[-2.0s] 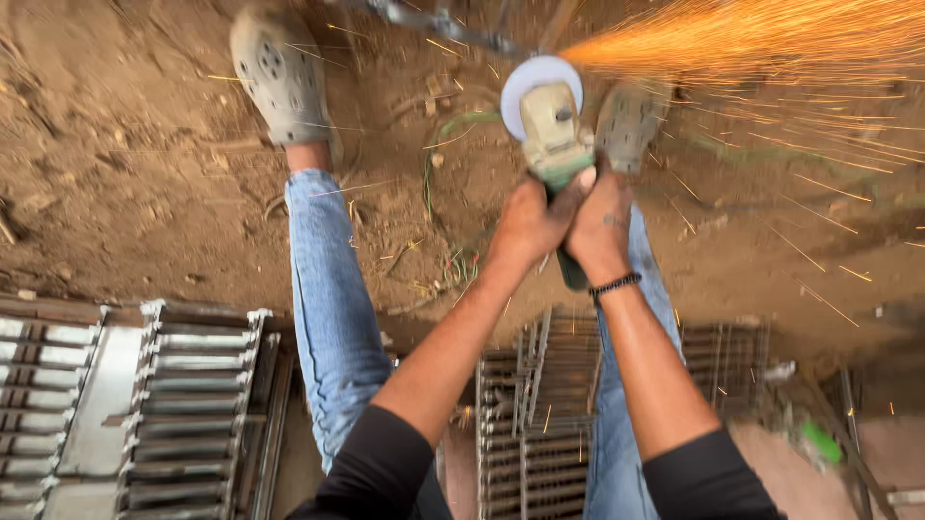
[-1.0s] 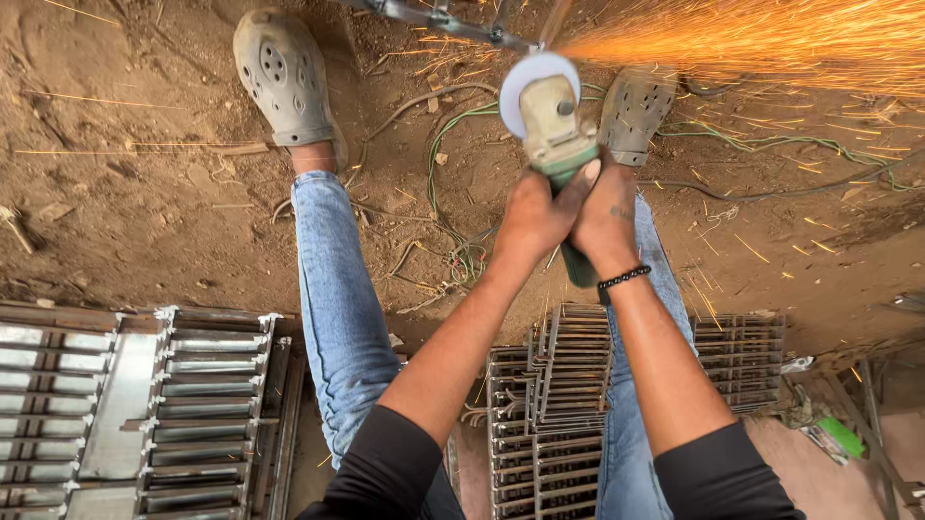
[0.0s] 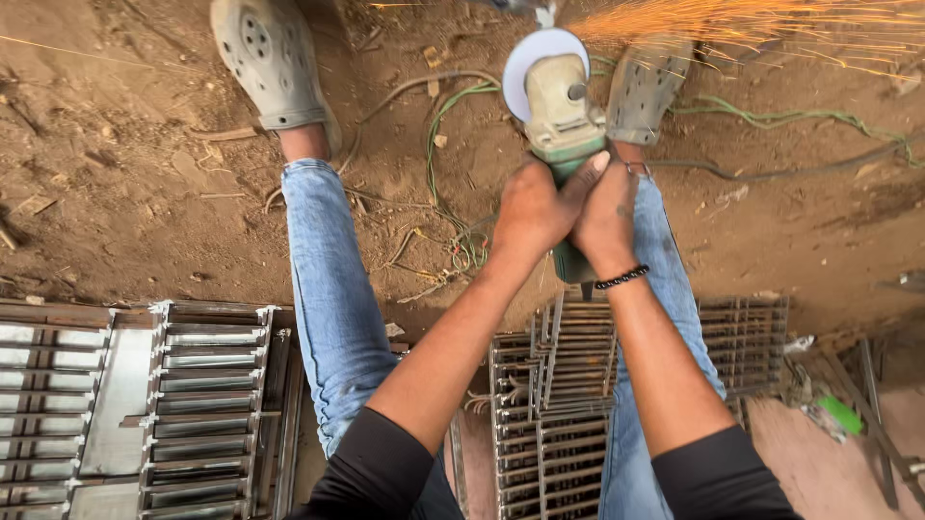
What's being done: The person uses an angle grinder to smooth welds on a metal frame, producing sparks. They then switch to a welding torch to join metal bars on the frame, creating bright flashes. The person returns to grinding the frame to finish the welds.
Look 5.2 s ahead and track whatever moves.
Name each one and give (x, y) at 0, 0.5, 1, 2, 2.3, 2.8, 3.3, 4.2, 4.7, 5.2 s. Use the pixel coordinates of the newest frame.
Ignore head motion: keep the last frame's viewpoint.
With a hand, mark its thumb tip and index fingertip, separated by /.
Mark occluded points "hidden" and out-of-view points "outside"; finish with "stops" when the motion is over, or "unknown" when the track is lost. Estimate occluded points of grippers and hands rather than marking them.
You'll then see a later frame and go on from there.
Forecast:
green angle grinder: (564, 134) (554, 141) (555, 123) (545, 112) (541, 102) (539, 95) (542, 126) (500, 84) (511, 74) (514, 70)
left hand: (605, 158)/(547, 173) (595, 153)/(553, 158) (596, 152)/(545, 180) (583, 149)/(547, 183) (583, 135)/(543, 170) (582, 135)/(540, 167) (584, 141)/(571, 133) (566, 126)/(531, 104) (566, 128)/(517, 103) (570, 134)/(545, 132)
right hand: (570, 156)/(577, 140) (567, 156)/(568, 150) (575, 148)/(574, 155) (563, 149)/(572, 144) (565, 132)/(572, 146) (563, 132)/(566, 127) (546, 160)/(564, 139) (523, 175)/(552, 145) (527, 177)/(556, 154) (533, 173)/(562, 150)

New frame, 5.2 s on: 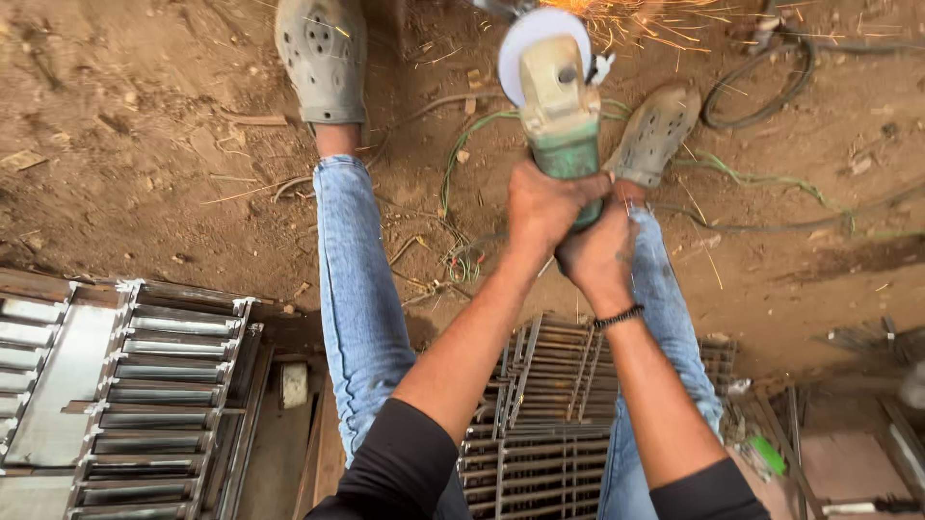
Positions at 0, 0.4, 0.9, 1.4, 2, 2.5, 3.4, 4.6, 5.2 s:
green angle grinder: (561, 124) (565, 135) (557, 133) (546, 126) (541, 127) (532, 107) (533, 93) (530, 98) (533, 103)
left hand: (603, 185)/(579, 180) (606, 176)/(574, 160) (605, 182)/(571, 170) (597, 173)/(565, 164) (594, 165)/(567, 180) (584, 152)/(549, 133) (587, 148)/(555, 133) (587, 147)/(544, 137) (588, 141)/(537, 136)
right hand: (564, 213)/(591, 196) (562, 208)/(591, 188) (561, 227)/(586, 204) (550, 224)/(577, 206) (556, 217)/(580, 194) (544, 205)/(574, 176) (548, 197)/(568, 178) (543, 208)/(572, 183) (545, 197)/(574, 167)

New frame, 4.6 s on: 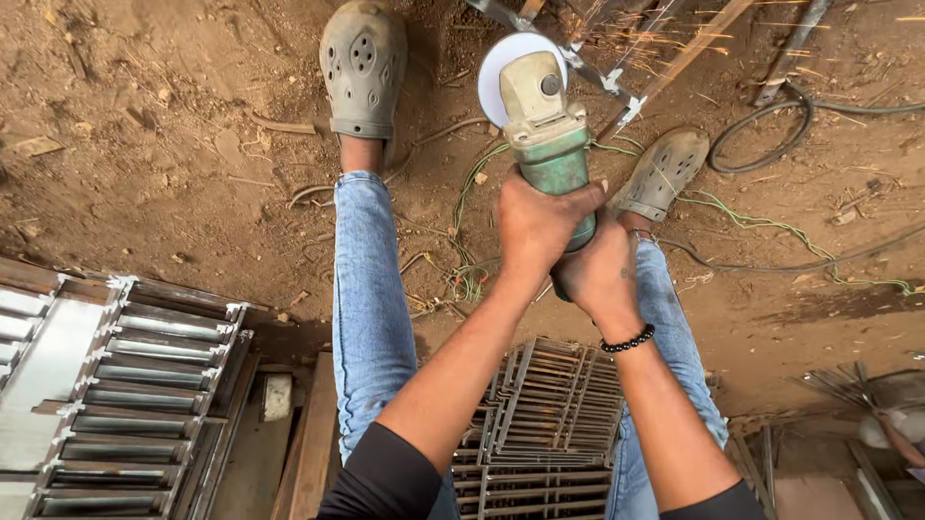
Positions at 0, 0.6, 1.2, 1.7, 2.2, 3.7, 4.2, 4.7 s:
green angle grinder: (548, 142) (549, 146) (552, 145) (548, 145) (541, 129) (530, 135) (531, 116) (522, 108)
left hand: (598, 192)/(557, 178) (599, 186)/(550, 176) (602, 179)/(561, 175) (597, 179)/(535, 165) (597, 173)/(571, 169) (588, 159)/(555, 134) (588, 166)/(547, 144) (581, 162)/(560, 155)
right hand: (550, 244)/(578, 222) (552, 233)/(581, 208) (553, 230)/(579, 208) (556, 219)/(578, 201) (552, 229)/(584, 200) (541, 209)/(580, 174) (540, 218)/(574, 183) (541, 211)/(574, 182)

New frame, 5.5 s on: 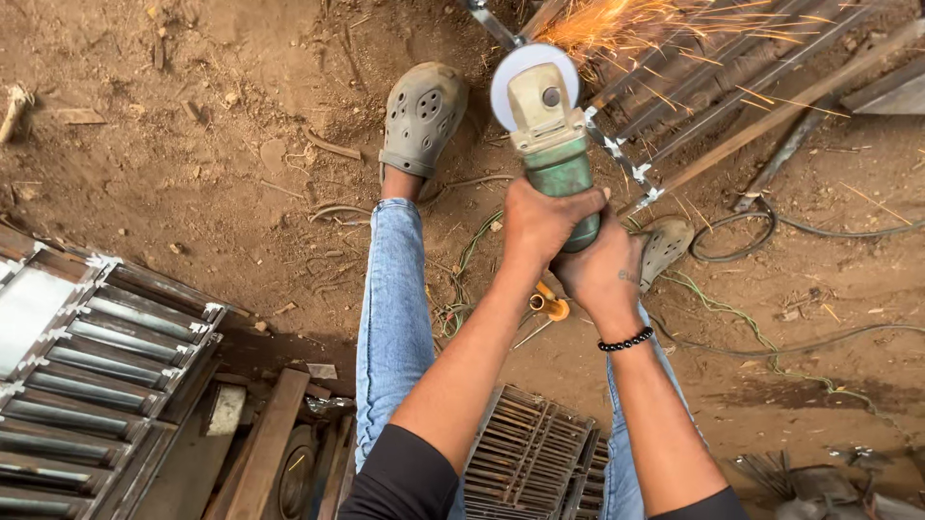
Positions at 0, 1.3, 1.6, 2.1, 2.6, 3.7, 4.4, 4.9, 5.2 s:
green angle grinder: (554, 147) (545, 150) (551, 144) (552, 154) (560, 157) (568, 141) (568, 123) (555, 122) (552, 116)
left hand: (599, 195)/(575, 187) (596, 178)/(575, 176) (600, 180)/(574, 179) (602, 178)/(573, 163) (609, 184)/(565, 169) (615, 181)/(592, 166) (615, 177)/(591, 173) (603, 166)/(582, 165) (599, 165)/(576, 177)
right hand: (551, 242)/(584, 212) (550, 234)/(583, 206) (551, 236)/(586, 206) (557, 233)/(585, 215) (558, 247)/(579, 226) (567, 225)/(595, 207) (570, 215)/(602, 191) (562, 211)/(594, 183) (561, 214)/(591, 191)

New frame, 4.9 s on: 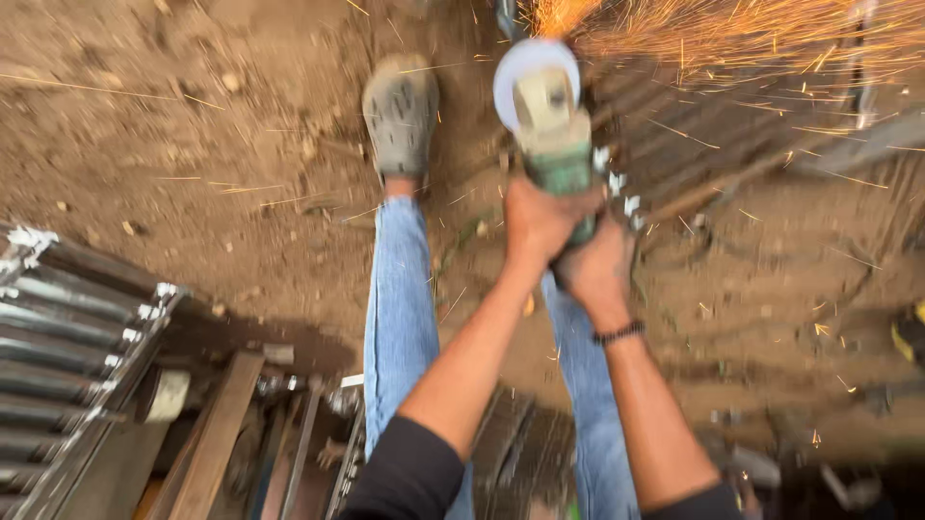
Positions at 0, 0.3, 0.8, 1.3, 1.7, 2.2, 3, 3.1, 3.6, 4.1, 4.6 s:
green angle grinder: (555, 146) (551, 139) (554, 143) (555, 143) (537, 141) (554, 130) (548, 128) (544, 146) (547, 134) (548, 123) (540, 119)
left hand: (600, 194)/(577, 189) (595, 191)/(569, 200) (600, 193)/(571, 179) (597, 195)/(563, 181) (585, 181)/(563, 179) (594, 180)/(553, 158) (588, 177)/(551, 166) (591, 180)/(562, 161) (591, 175)/(562, 162) (589, 171)/(552, 168) (584, 170)/(554, 178)
right hand: (555, 231)/(586, 206) (553, 233)/(581, 213) (552, 236)/(575, 221) (554, 234)/(575, 226) (539, 227)/(570, 201) (545, 221)/(573, 202) (546, 217)/(582, 190) (540, 222)/(574, 196) stops

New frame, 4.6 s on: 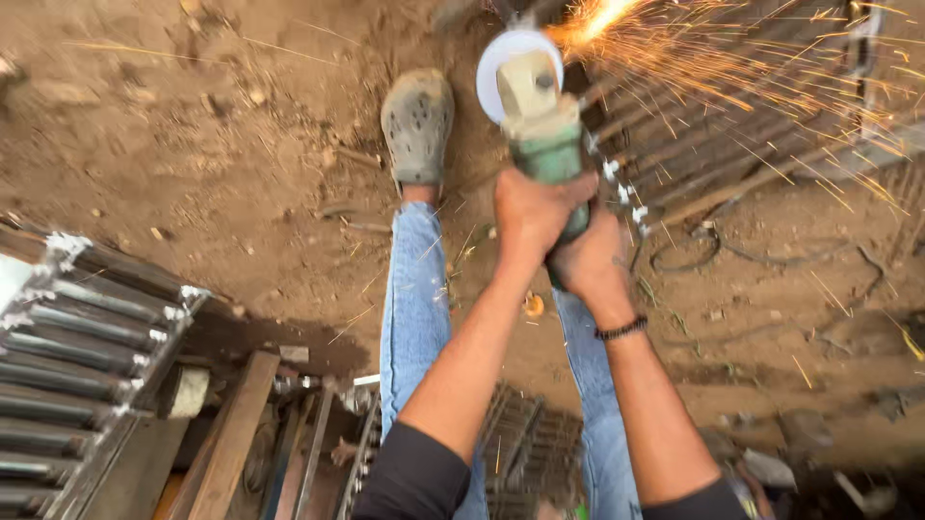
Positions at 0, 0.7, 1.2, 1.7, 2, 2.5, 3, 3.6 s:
green angle grinder: (545, 136) (554, 137) (546, 152) (528, 176) (543, 171) (563, 194) (560, 175) (558, 168)
left hand: (588, 186)/(558, 192) (588, 202)/(555, 205) (582, 217)/(568, 202) (571, 223)/(550, 208) (583, 227)/(562, 206) (587, 245)/(563, 216) (591, 225)/(558, 199) (590, 213)/(561, 191)
right hand: (541, 234)/(575, 204) (543, 235)/(571, 217) (552, 334)/(564, 273) (518, 324)/(541, 280) (525, 326)/(547, 282) (538, 321)/(571, 258) (547, 290)/(597, 233) (538, 281)/(586, 225)

